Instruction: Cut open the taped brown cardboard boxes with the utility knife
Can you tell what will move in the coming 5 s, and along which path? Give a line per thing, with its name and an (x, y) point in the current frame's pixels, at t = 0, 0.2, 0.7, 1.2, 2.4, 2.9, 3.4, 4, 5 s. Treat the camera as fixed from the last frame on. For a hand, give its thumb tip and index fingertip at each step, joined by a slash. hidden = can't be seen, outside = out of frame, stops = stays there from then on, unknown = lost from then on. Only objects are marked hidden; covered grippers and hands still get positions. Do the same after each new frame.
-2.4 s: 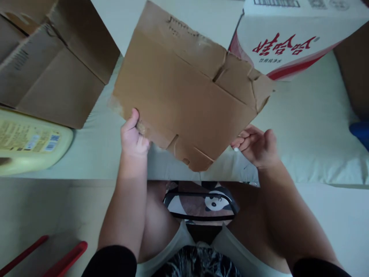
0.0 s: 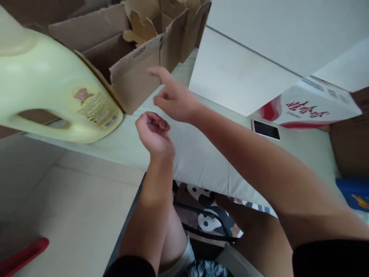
small taped brown cardboard box: (118, 62) (118, 62) (190, 103) (225, 156) (224, 159) (220, 122) (241, 130) (231, 131) (222, 135)
white utility knife: (270, 154) (270, 154) (270, 154) (270, 154) (270, 154) (270, 154) (270, 154) (270, 154) (263, 159)
left hand: (144, 111)/(156, 121) (132, 115)/(145, 123) (133, 110)/(142, 112) (217, 119)/(214, 110) (244, 129)/(240, 131) unknown
right hand: (161, 99)/(147, 77) (137, 76)/(110, 61) (231, 111)/(225, 113) (282, 183)/(282, 155) (294, 181)/(272, 160) (279, 176)/(267, 152) (283, 166)/(274, 151) (270, 164)/(267, 148) (265, 161)/(267, 155)

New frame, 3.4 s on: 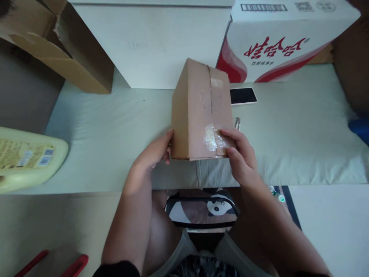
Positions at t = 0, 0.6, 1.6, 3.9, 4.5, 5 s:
small taped brown cardboard box: (202, 112) (195, 116) (187, 127) stops
white utility knife: (238, 125) (238, 125) (235, 136) (236, 163) (236, 169) (242, 176)
right hand: (226, 149)/(217, 132) (213, 151)/(209, 131) (233, 139)/(237, 130) (229, 162)/(224, 164) (226, 166)/(220, 171) (233, 169)/(227, 176)

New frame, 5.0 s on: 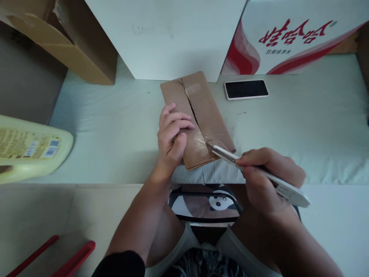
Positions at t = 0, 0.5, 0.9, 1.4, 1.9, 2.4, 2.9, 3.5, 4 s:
small taped brown cardboard box: (198, 120) (199, 121) (199, 120) (199, 119) (192, 108) (194, 105) (193, 105) (192, 108) (199, 105)
white utility knife: (257, 173) (324, 139) (243, 129) (248, 121) (246, 119) (238, 106) (225, 114) (238, 114) (254, 154)
left hand: (184, 132)/(194, 130) (185, 133)/(193, 129) (184, 144)/(181, 113) (213, 174)/(196, 127) (190, 144)/(176, 128) (203, 153)/(172, 113) (196, 151)/(171, 110) (189, 157)/(176, 118) (200, 148)/(187, 120)
right hand: (247, 165)/(240, 172) (328, 139)/(303, 134) (242, 137)/(240, 128) (229, 137)/(238, 123) (229, 136)/(234, 122) (224, 140)/(223, 114) (220, 152)/(217, 119) (239, 154)/(229, 118) (249, 151)/(235, 148)

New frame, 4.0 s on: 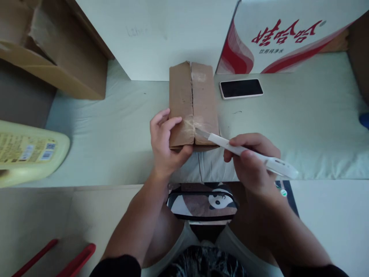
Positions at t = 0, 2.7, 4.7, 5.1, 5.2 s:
small taped brown cardboard box: (193, 106) (183, 104) (187, 137) (171, 121) (177, 125)
white utility knife: (247, 152) (243, 137) stops
left hand: (195, 148)/(182, 120) (154, 119)/(160, 115) unknown
right hand: (241, 150)/(228, 147) (217, 150)/(212, 139) (251, 127)/(242, 136) (247, 127)/(232, 136) (241, 128)/(233, 132)

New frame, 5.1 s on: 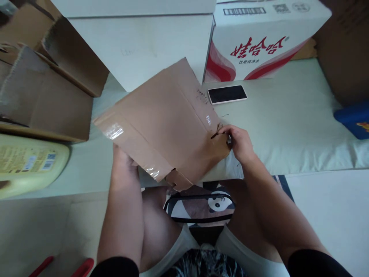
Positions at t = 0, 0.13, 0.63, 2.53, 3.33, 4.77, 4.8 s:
small taped brown cardboard box: (164, 127) (170, 130) (170, 121) (299, 54) stops
brown cardboard box with torn tape: (46, 99) (46, 99) (46, 99) (46, 99) (24, 123) (190, 137) (188, 137)
left hand: (133, 124)/(140, 128) (135, 127)/(142, 128) (140, 124)/(136, 122) (143, 115)/(149, 127) (52, 148)/(66, 162) unknown
right hand: (230, 128)/(220, 137) (225, 129)/(220, 134) (225, 123)/(225, 130) (284, 112)/(287, 113) (38, 128)/(0, 118) (234, 157)/(216, 146) (231, 154)/(216, 146)

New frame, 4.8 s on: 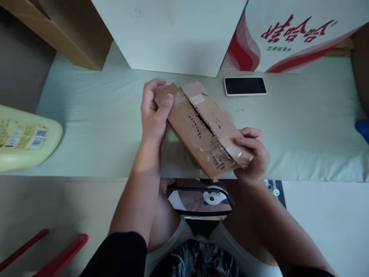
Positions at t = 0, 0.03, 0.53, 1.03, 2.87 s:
brown cardboard box with torn tape: (202, 129) (200, 129) (204, 130) (208, 128) (193, 119)
right hand: (255, 159)/(234, 143) (251, 154)/(232, 143) (245, 145)/(232, 140) (241, 144)/(229, 140) (207, 165)/(200, 154)

